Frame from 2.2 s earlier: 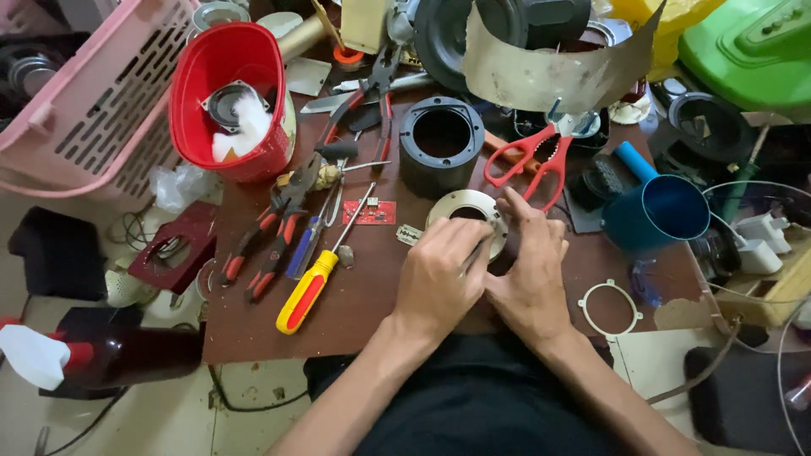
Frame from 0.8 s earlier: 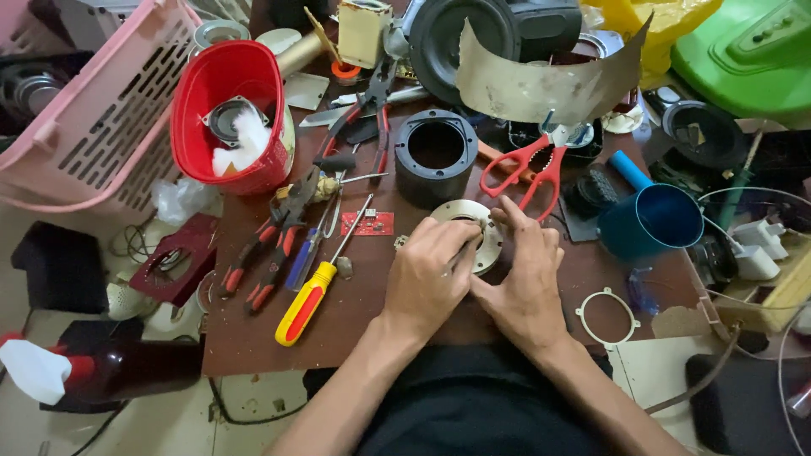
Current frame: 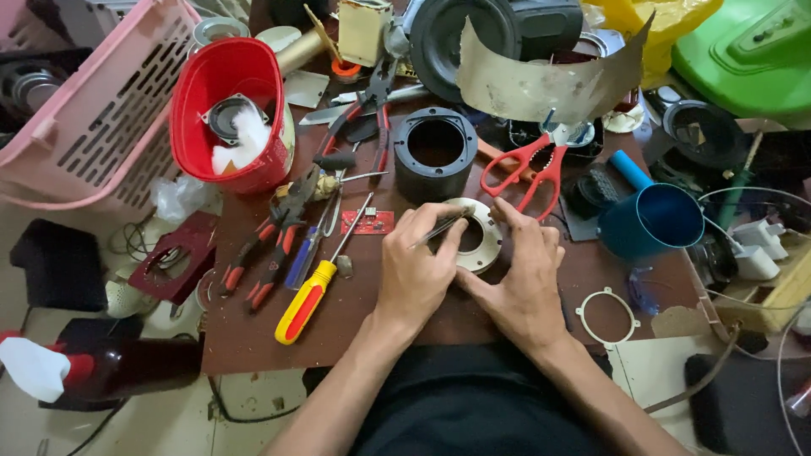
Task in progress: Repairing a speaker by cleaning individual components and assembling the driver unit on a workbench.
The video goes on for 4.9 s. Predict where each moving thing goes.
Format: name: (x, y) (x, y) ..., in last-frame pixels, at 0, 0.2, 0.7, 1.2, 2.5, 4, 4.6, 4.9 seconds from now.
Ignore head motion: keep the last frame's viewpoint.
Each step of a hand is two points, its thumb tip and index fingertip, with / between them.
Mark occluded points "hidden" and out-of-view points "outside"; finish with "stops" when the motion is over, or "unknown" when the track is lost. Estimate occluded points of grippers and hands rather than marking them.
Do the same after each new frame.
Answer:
metal tweezers: (435, 232) (443, 228) (428, 238) (415, 244) (389, 240) (423, 227) (450, 225) (446, 224)
left hand: (464, 218)/(463, 212) (466, 218)/(469, 214) (447, 224)/(452, 223) (435, 225)/(439, 223) (430, 226)/(429, 226) (445, 219)/(449, 214) (458, 219)/(463, 212) (485, 234)/(491, 224)
right hand: (457, 276)/(497, 199) (455, 274)/(497, 199) (449, 273)/(501, 202) (444, 278)/(496, 200) (459, 257)/(482, 213) (455, 268)/(498, 207) (465, 275)/(502, 205) (469, 272)/(500, 205)

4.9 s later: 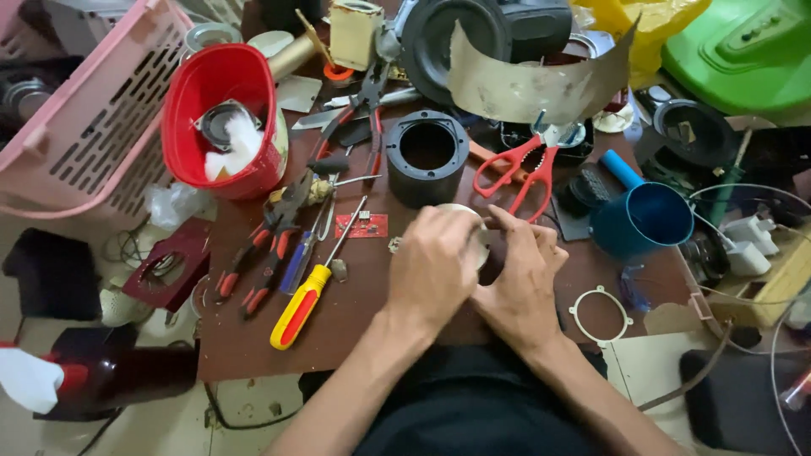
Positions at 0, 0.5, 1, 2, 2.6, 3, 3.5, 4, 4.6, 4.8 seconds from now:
round speaker housing with beige ring plate: (471, 236) (459, 244) (465, 236) (465, 240) (466, 240) (468, 241) (466, 242) (465, 241) (453, 230) (455, 227)
metal tweezers: (437, 226) (431, 224) (373, 234) (419, 244) (422, 259) (434, 279) (441, 300) (434, 279) (396, 279) (395, 276)
left hand: (476, 236)/(482, 226) (451, 219)/(454, 216) (420, 201)/(426, 195) (435, 243)/(435, 239) (437, 257)/(435, 253) (446, 265)/(444, 260) (437, 285)/(440, 257) (436, 261)/(436, 241) (416, 267)/(424, 251) (424, 264)/(430, 252)
right hand: (461, 274)/(491, 207) (441, 284)/(463, 237) (487, 240)/(488, 259) (439, 277)/(487, 200) (442, 276)/(494, 196) (449, 278)/(490, 199) (447, 273)/(486, 206) (443, 272)/(479, 216) (432, 273)/(486, 189) (434, 267)/(481, 178)

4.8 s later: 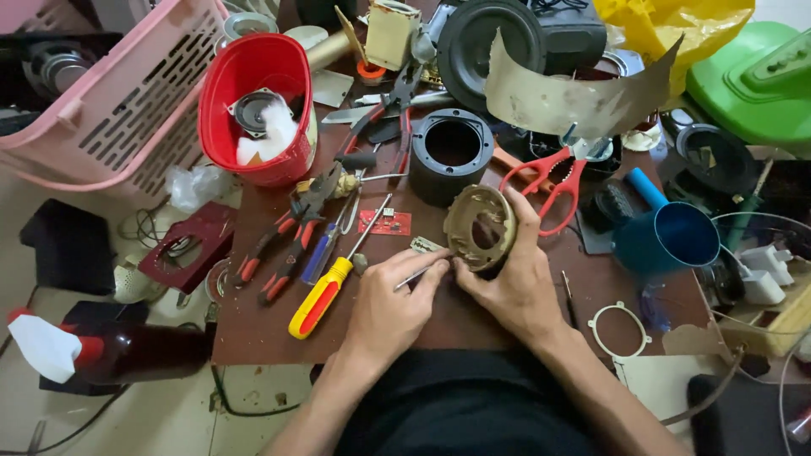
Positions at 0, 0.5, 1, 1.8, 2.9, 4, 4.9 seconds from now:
round speaker housing with beige ring plate: (482, 229) (483, 225) (473, 215) (481, 222) stops
metal tweezers: (419, 272) (430, 278) (415, 296) (421, 304) (415, 265) (421, 264) (416, 259)
left hand: (449, 263)/(456, 252) (452, 267)/(460, 254) (438, 274)/(450, 255) (448, 284)/(455, 263) (441, 252)/(450, 254) (452, 259)/(456, 253) (444, 253)/(453, 243)

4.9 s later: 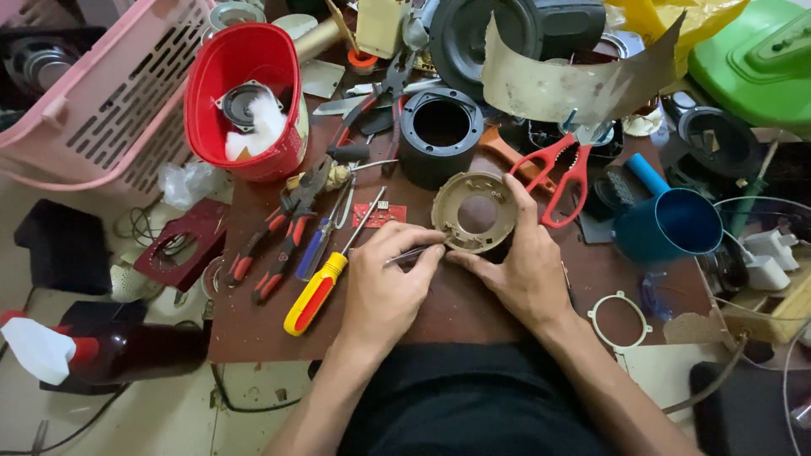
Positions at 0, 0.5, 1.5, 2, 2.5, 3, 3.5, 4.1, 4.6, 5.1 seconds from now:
metal tweezers: (411, 255) (427, 256) (402, 241) (406, 237) (409, 246) (398, 250) (401, 245) (398, 240) (396, 245) (390, 240)
left hand: (439, 248)/(448, 238) (450, 248)/(455, 243) (437, 239)/(437, 233) (434, 233)/(436, 229) (441, 237)/(441, 231) (436, 243)/(437, 236) (432, 239)/(434, 234) (419, 233)/(424, 229) (427, 239)/(429, 234) (417, 231)/(417, 226)

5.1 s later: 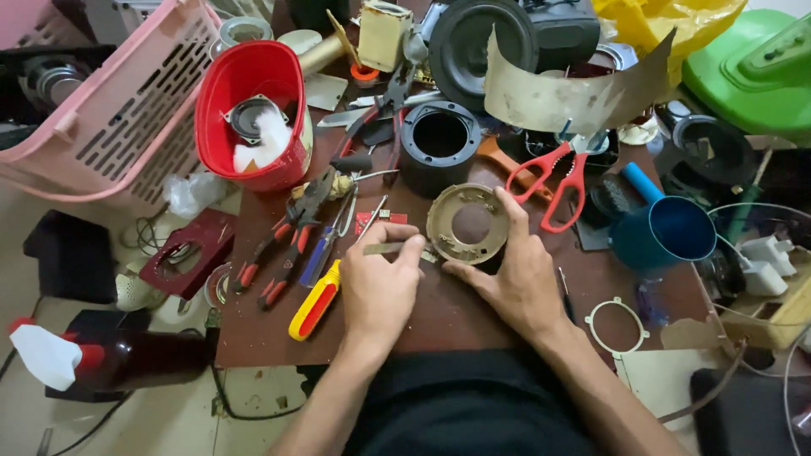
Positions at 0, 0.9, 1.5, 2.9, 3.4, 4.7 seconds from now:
metal tweezers: (392, 248) (397, 263) (398, 264) (407, 253) (413, 257) (399, 252)
left hand: (417, 239)/(418, 235) (423, 256)/(426, 250) (421, 252)/(427, 244) (432, 247)/(435, 242) (443, 253)/(446, 248) (429, 248)/(428, 240)

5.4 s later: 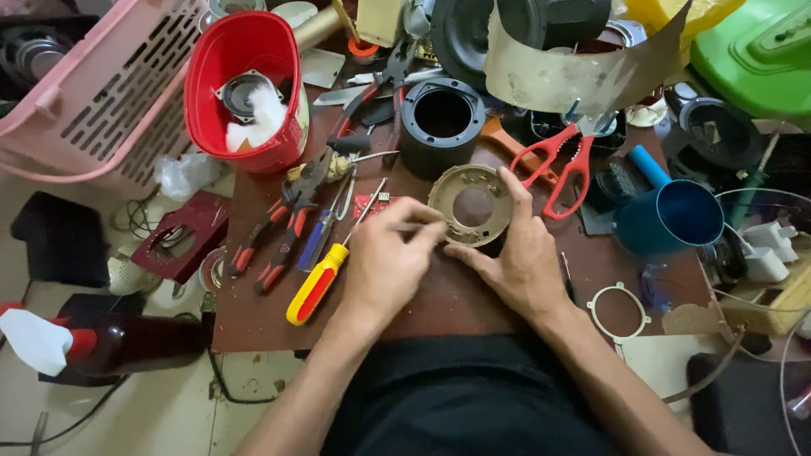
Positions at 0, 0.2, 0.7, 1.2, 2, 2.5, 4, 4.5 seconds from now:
metal tweezers: (413, 228) (436, 229) (434, 245) (411, 229) (404, 227) (401, 234) (420, 246) (434, 245)
left hand: (442, 226)/(446, 218) (453, 231)/(457, 229) (458, 233)/(461, 233) (437, 229)/(441, 225) (432, 225)/(434, 223) (436, 231)/(434, 228) (448, 247)/(449, 243) (460, 245)/(459, 241)
right hand: (447, 251)/(503, 163) (450, 250)/(502, 165) (457, 251)/(502, 165) (448, 251)/(495, 167) (453, 252)/(498, 168) (449, 251)/(497, 167) (451, 255)/(507, 182) (451, 251)/(506, 180)

